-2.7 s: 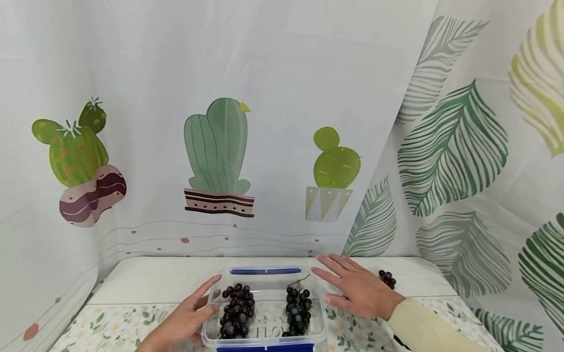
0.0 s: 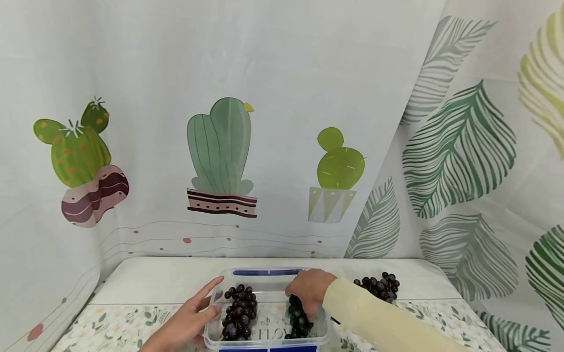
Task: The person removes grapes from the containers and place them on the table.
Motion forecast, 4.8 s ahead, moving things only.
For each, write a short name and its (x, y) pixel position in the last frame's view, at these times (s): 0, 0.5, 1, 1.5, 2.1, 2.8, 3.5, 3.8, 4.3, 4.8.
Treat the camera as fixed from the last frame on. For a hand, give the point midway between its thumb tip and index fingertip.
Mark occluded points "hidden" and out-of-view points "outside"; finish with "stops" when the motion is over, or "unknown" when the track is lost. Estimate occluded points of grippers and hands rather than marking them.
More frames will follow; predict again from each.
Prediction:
dark green grape bunch: (299, 316) (297, 318) (296, 319) (295, 322) (290, 324) (284, 320) (287, 319) (288, 321) (288, 320) (293, 307)
right hand: (300, 311) (298, 302) (300, 308) (298, 316) (295, 320) (289, 314) (289, 305) (287, 309) (288, 311) (292, 296)

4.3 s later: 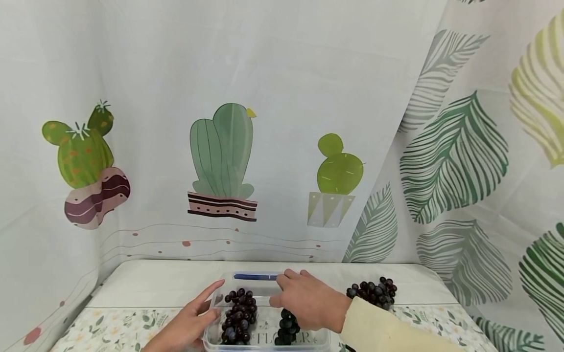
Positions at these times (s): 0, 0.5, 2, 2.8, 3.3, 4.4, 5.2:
dark green grape bunch: (287, 324) (293, 310) (317, 280) (357, 274) (388, 279) (419, 307) (376, 325)
right hand: (288, 314) (292, 299) (320, 260) (361, 254) (392, 261) (419, 294) (371, 327)

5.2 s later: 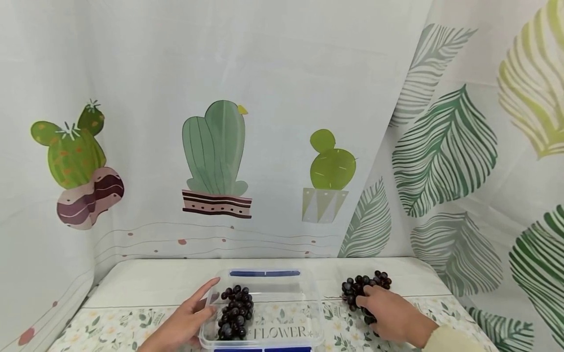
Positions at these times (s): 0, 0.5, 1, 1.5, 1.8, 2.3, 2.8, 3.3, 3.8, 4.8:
dark green grape bunch: (370, 318) (360, 325) (385, 310) stops
right hand: (365, 320) (349, 318) (330, 289) (306, 290) (290, 290) (268, 294) (250, 309) (240, 311) (253, 308) (257, 313)

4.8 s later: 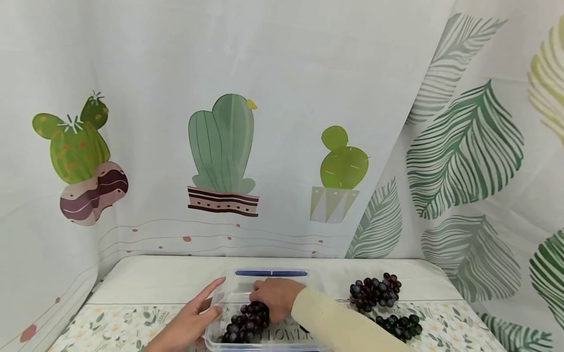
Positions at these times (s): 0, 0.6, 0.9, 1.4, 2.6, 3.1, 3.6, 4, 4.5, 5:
dark purple grape bunch: (247, 322) (251, 316) (252, 314) (255, 310) (268, 297) (267, 289) (270, 286) (273, 286) (278, 281) (286, 278)
right hand: (262, 314) (258, 304) (256, 302) (253, 300) (263, 290) (262, 282) (265, 279) (269, 278) (274, 275) (283, 271)

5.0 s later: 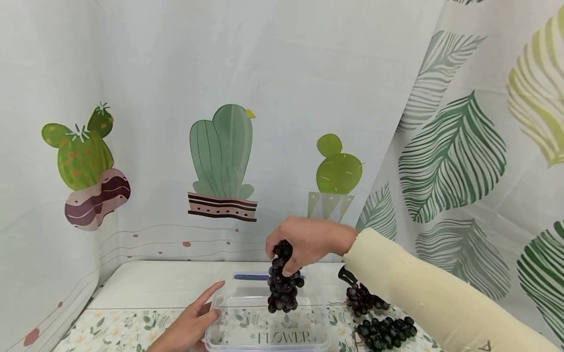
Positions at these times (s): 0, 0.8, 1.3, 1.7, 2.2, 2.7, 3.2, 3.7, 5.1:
dark purple grape bunch: (284, 279) (306, 274) (323, 278) (333, 286) (338, 295) (341, 298) (347, 299) (351, 298) hidden
right hand: (280, 272) (305, 266) (323, 270) (335, 277) (341, 283) (344, 288) (350, 288) (354, 290) unknown

